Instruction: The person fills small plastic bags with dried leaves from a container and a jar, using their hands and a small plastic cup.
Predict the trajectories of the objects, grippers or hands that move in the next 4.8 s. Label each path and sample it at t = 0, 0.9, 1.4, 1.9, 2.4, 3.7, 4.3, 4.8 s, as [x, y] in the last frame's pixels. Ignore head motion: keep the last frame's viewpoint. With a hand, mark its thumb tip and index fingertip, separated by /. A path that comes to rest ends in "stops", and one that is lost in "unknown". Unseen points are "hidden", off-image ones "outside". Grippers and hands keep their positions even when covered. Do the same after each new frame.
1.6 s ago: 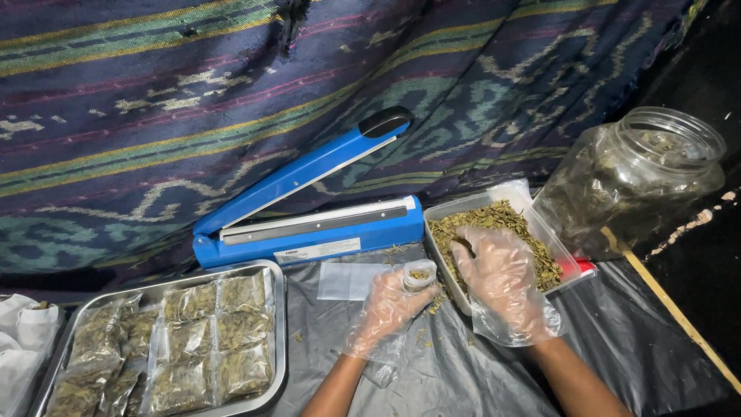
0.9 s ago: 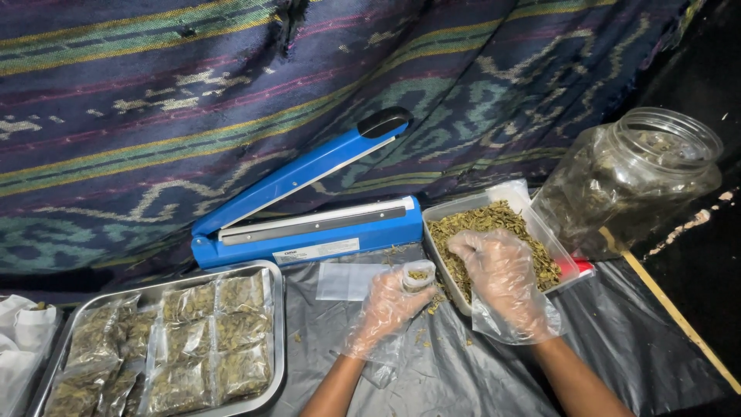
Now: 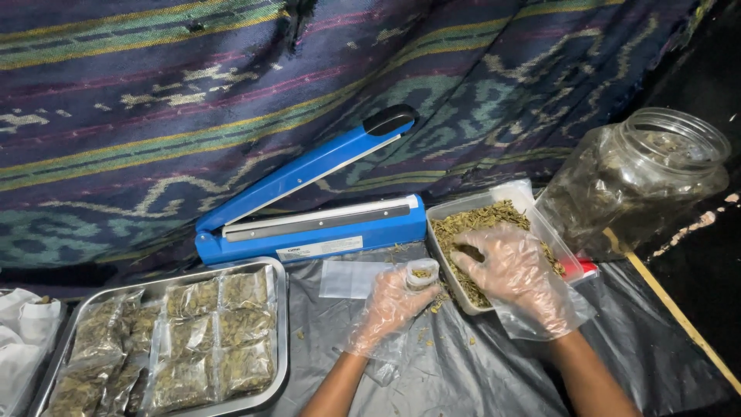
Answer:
left hand: [446, 281]/[432, 271] [447, 287]/[431, 275] [443, 287]/[430, 277] [443, 283]/[428, 277] [437, 284]/[427, 271] [422, 273]/[420, 275] [422, 271]/[419, 274] [416, 267]/[411, 273]
right hand: [457, 248]/[453, 238] [450, 251]/[447, 245] [429, 268]/[422, 255] [431, 268]/[415, 254] [427, 275]/[421, 268] [436, 277]/[440, 284] [434, 275]/[441, 282] [436, 275]/[444, 288]

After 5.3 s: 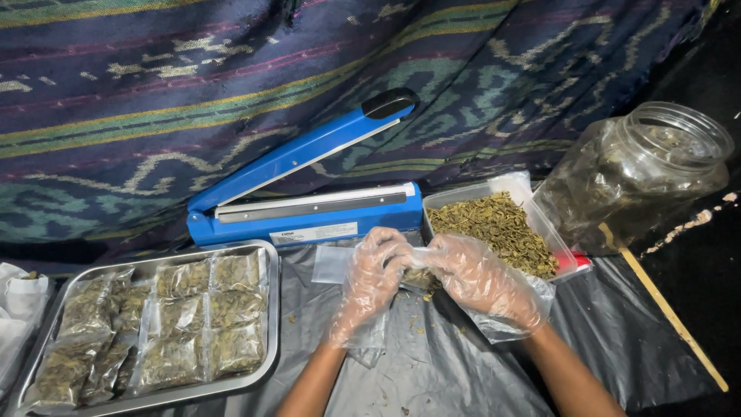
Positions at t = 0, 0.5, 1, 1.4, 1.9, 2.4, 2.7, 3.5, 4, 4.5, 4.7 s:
small clear plastic bag of dried leaves: [419, 273] [410, 260] [410, 262] [414, 265] [415, 266] [417, 268] [415, 266] [399, 232] stops
left hand: [412, 253]/[409, 261] [437, 288]/[418, 238] [446, 281]/[425, 262] [438, 285]/[423, 261] [440, 286]/[425, 262] [441, 288]/[427, 262] [441, 285]/[427, 260] [428, 236]/[416, 221] [417, 225]/[412, 221] [430, 227]/[417, 224] [432, 236]/[419, 223]
right hand: [435, 265]/[437, 275] [426, 260]/[427, 263] [470, 215]/[476, 193] [497, 202]/[490, 199] [481, 204]/[481, 195] [433, 211]/[432, 205] [432, 212]/[437, 212] [414, 205]/[415, 212] [414, 218]/[408, 224] [417, 230]/[412, 232] [438, 199]/[431, 201]

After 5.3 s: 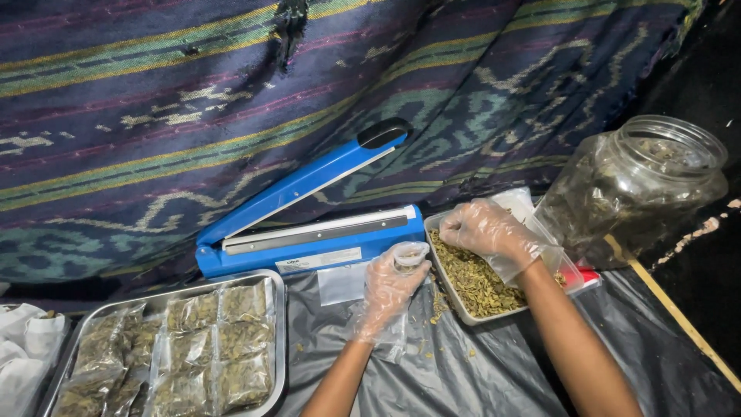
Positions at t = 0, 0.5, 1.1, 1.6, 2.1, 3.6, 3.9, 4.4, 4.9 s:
right hand: [440, 240]/[450, 243] [448, 239]/[455, 245] [433, 240]/[425, 246] [417, 249]/[401, 246] [437, 237]/[429, 240] [423, 241]/[432, 260] [419, 250]/[417, 259] [455, 247]/[459, 251] [459, 245]/[464, 248]

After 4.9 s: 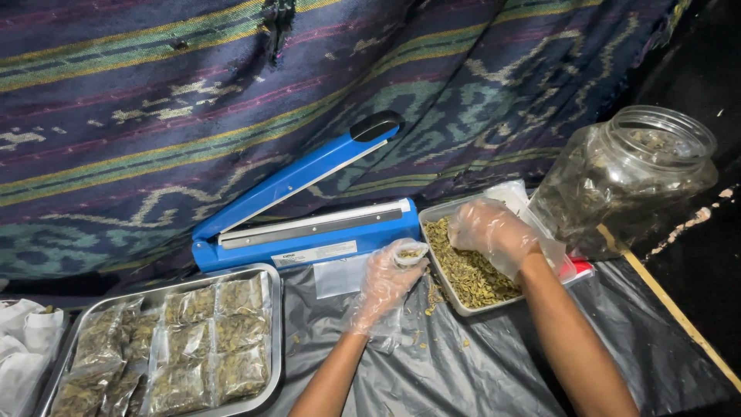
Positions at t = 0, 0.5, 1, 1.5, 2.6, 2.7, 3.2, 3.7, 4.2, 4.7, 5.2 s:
left hand: [431, 263]/[420, 244] [431, 262]/[420, 244] [422, 259]/[423, 248] [427, 254]/[420, 244] [431, 246]/[416, 243] [431, 244]/[418, 242] [432, 254]/[419, 240] [431, 256]/[418, 241] [431, 258]/[419, 242] [425, 250]/[419, 247] [432, 262]/[421, 244]
right hand: [454, 239]/[460, 242] [442, 233]/[463, 246] [412, 242]/[430, 257] [418, 252]/[417, 256] [414, 259]/[403, 258] [413, 252]/[400, 255] [451, 250]/[442, 249] [437, 256]/[436, 252] [429, 236]/[447, 248] [409, 243]/[418, 254] [437, 235]/[450, 248]

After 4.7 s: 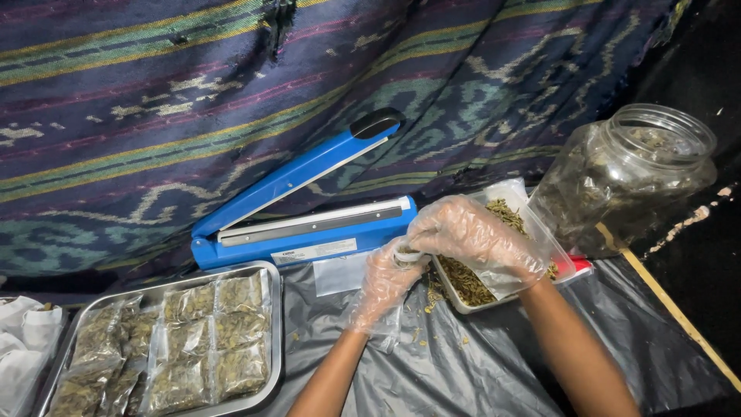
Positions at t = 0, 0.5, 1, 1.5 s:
left hand: [425, 248]/[419, 245] [432, 260]/[421, 242] stops
right hand: [410, 240]/[418, 251] [437, 232]/[451, 246] [439, 249]/[440, 247] [436, 251]/[419, 233]

